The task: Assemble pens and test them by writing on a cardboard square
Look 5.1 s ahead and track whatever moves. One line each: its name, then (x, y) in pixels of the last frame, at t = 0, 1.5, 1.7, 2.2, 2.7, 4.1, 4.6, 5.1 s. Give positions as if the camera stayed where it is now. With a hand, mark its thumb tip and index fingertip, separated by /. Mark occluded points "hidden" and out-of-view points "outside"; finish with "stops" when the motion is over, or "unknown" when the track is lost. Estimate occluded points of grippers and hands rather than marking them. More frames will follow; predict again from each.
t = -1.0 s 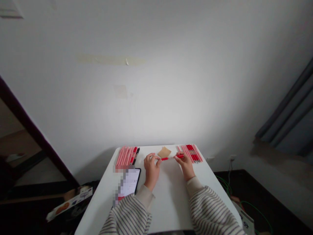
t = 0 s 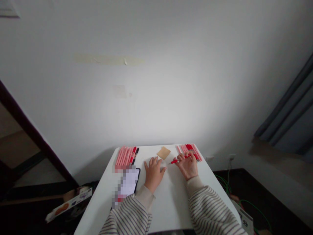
brown cardboard square: (163, 153) (164, 153) (163, 153) (160, 155) (160, 157) (167, 163) stops
left hand: (164, 168)/(163, 161) (162, 165)/(163, 158) (162, 165)/(164, 158) (162, 164)/(163, 162) (159, 164)/(163, 162) (165, 169)/(164, 162) stops
right hand: (191, 152)/(187, 157) (191, 150)/(186, 155) (192, 151)/(186, 154) (186, 151)/(184, 151) (180, 153)/(177, 152) (170, 161)/(170, 163) stops

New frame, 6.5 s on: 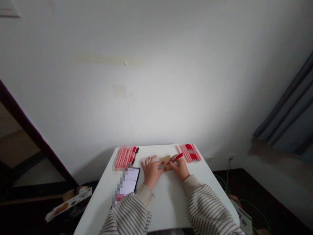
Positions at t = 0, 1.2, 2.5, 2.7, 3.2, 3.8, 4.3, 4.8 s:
red pen: (175, 159) (176, 158) (183, 158) (184, 158) (183, 156) (182, 156) (180, 154) (174, 156)
brown cardboard square: (166, 162) (167, 162) (166, 162) (165, 162) (166, 162) (160, 156) (159, 155) (159, 154)
left hand: (164, 168)/(163, 162) (164, 168)/(163, 162) (161, 167)/(162, 161) (161, 167)/(162, 161) (164, 168)/(162, 161) (156, 161)/(158, 156) (154, 159)/(156, 154) (163, 161)/(164, 158)
right hand: (170, 162)/(170, 164) (171, 161)/(173, 164) (194, 152)/(183, 161) (194, 153)/(186, 162) (191, 150)/(179, 153) (185, 152)/(181, 149) (179, 155)/(179, 151) (177, 158)/(175, 157)

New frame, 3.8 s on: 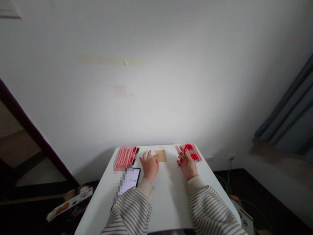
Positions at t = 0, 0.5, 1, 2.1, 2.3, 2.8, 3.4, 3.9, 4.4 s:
red pen: (183, 155) (181, 154) (175, 156) (174, 159) (177, 159) (178, 158) (181, 155) (181, 154) (182, 153)
left hand: (156, 160)/(158, 156) (155, 158)/(157, 153) (164, 161)/(165, 157) (174, 163)/(173, 159) (176, 162)/(173, 158) (180, 163)/(177, 161) (180, 159)/(179, 159) (181, 159)/(181, 157) (180, 158)/(181, 154)
right hand: (185, 151)/(182, 148) (179, 154)/(180, 151) (177, 158)/(176, 157) (184, 158)/(183, 159) (185, 158)/(184, 158) (186, 158)/(186, 159) (187, 158)/(187, 161) (186, 158)/(187, 160) (185, 160)/(186, 160)

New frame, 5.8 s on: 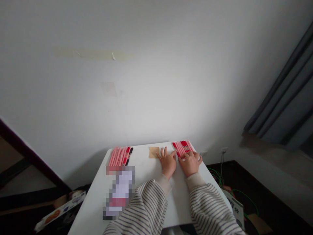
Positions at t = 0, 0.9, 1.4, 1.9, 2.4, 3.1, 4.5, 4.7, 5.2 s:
black pen: (129, 156) (129, 156) (129, 156) (129, 156) (131, 155) (134, 154) (149, 152) (155, 153) (158, 160)
left hand: (174, 156)/(175, 151) (164, 156)/(164, 151) (156, 160)/(155, 156) (154, 160)/(153, 156) (143, 158)/(139, 154) (145, 159)/(143, 154) (146, 154)/(149, 152) (152, 157)/(154, 154) (154, 164)/(159, 159)
right hand: (181, 156)/(182, 158) (177, 153)/(175, 152) (165, 158)/(162, 155) (165, 158)/(162, 155) (162, 155)/(161, 153) (163, 157)/(161, 155) (165, 156)/(162, 153) (167, 155)/(164, 148) (163, 158)/(160, 156)

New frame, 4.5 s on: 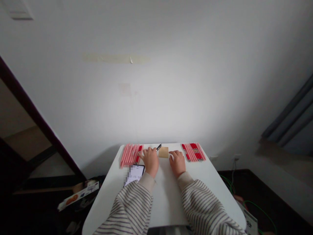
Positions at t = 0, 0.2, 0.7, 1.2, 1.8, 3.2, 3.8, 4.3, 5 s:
black pen: (156, 150) (162, 152) (165, 159) (166, 157) stops
left hand: (154, 152)/(156, 150) (159, 155)/(162, 153) (161, 162)/(165, 158) (159, 160)/(160, 157) stops

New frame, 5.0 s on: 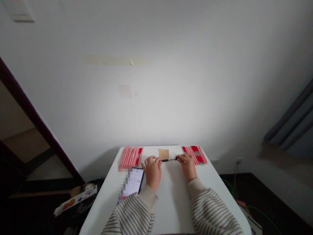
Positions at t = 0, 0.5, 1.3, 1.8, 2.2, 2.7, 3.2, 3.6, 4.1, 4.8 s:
black pen: (170, 160) (170, 161) (170, 161) (170, 161) (170, 161) (170, 161) (170, 162) (170, 161) (171, 159) (180, 156)

